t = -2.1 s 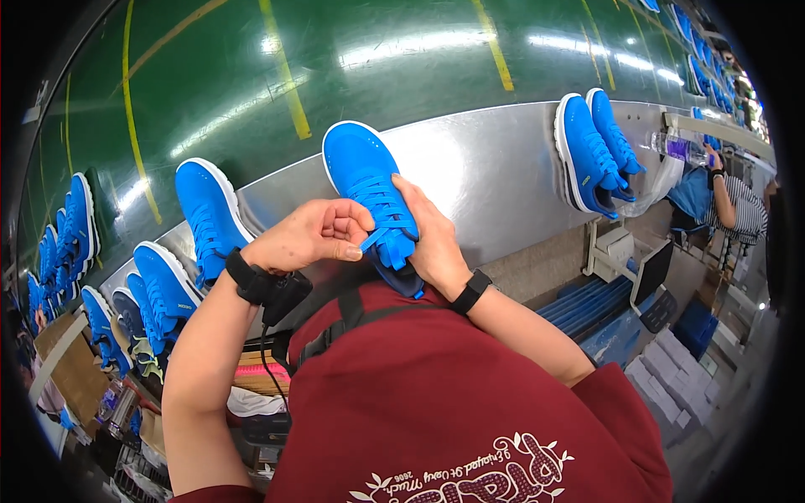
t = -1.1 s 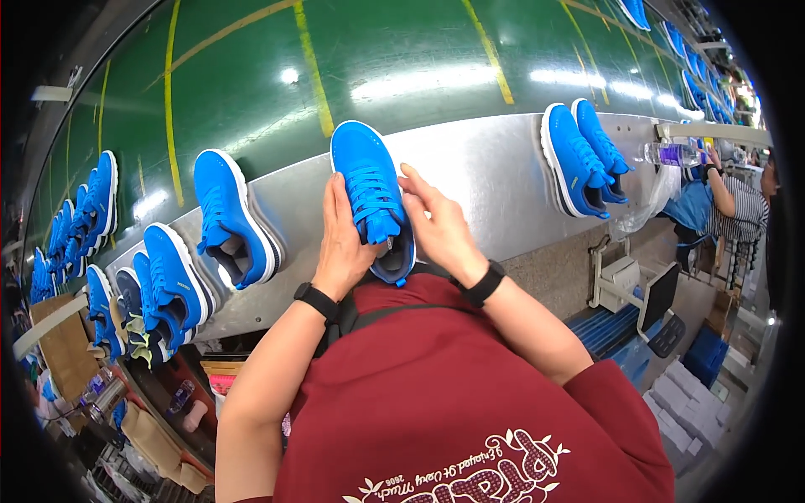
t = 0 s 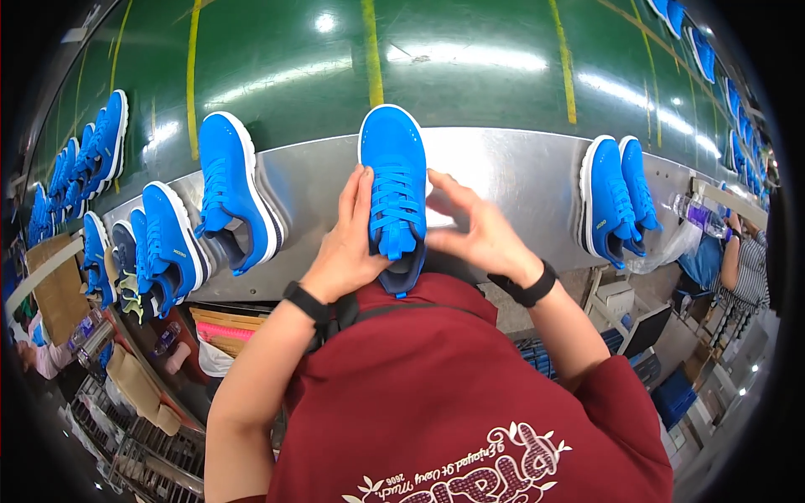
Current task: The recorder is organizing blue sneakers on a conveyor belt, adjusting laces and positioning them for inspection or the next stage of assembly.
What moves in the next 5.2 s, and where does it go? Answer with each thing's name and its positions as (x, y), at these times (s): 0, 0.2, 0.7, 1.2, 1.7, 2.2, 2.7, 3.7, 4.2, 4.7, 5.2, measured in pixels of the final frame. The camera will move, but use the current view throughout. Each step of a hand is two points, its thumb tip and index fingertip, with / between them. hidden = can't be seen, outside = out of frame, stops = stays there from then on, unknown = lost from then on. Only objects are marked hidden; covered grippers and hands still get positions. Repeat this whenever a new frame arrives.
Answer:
blue sneaker with white sole: (394, 195) (396, 191) (392, 189) (390, 191) (393, 185) (395, 184) (368, 194) (335, 190) stops
left hand: (393, 246)/(364, 166) (378, 229)/(357, 166) (372, 193)/(376, 174) (375, 181)/(367, 130) (407, 232)/(395, 168) (390, 206)/(374, 156) (370, 235)/(369, 193) (220, 213)/(213, 191) (228, 215)/(216, 189) (220, 229)/(230, 199) (218, 252)/(201, 197)
right hand: (430, 240)/(430, 176) (403, 234)/(430, 167) (396, 223)/(430, 163) (401, 225)/(425, 164) (407, 215)/(422, 152) (410, 206)/(430, 151) (394, 225)/(386, 175) (273, 234)/(275, 181) (272, 219)/(275, 159) (268, 228)/(271, 170) (262, 224)/(263, 166)

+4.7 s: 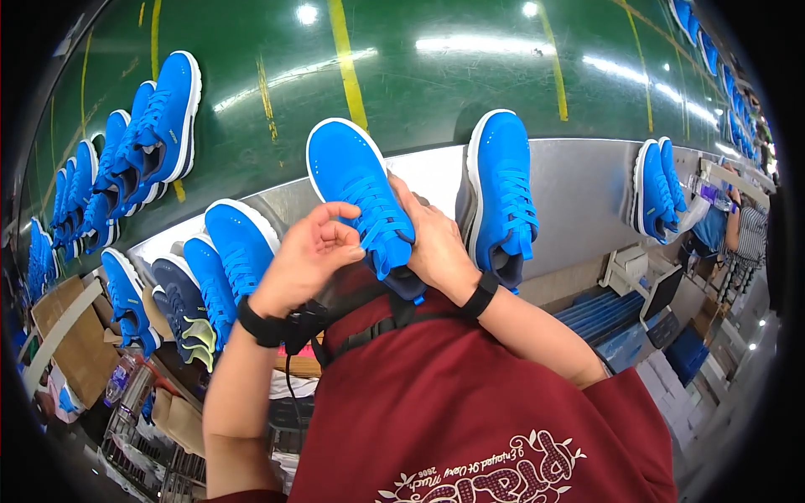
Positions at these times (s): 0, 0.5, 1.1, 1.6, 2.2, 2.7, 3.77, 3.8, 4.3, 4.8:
blue sneaker with white sole: (365, 205) (362, 205) (361, 227) (357, 228) (354, 225) (353, 226) (341, 226) (341, 227) (338, 221) (336, 236)
left hand: (359, 250)/(358, 213) (366, 277)/(346, 214) (378, 253)/(327, 207) (376, 258)/(331, 213) (372, 267)/(333, 220) (339, 249)/(336, 227) (315, 273)/(295, 218) (314, 274)/(288, 223) (362, 280)/(367, 280) (358, 258)/(299, 223)
right hand: (394, 241)/(397, 178) (389, 237)/(393, 174) (397, 249)/(386, 218) (382, 247)/(378, 199) (405, 226)/(393, 175) (379, 260)/(387, 191) (372, 264)/(381, 194) (371, 267)/(383, 195) (373, 239)/(373, 191) (373, 264)/(362, 228)

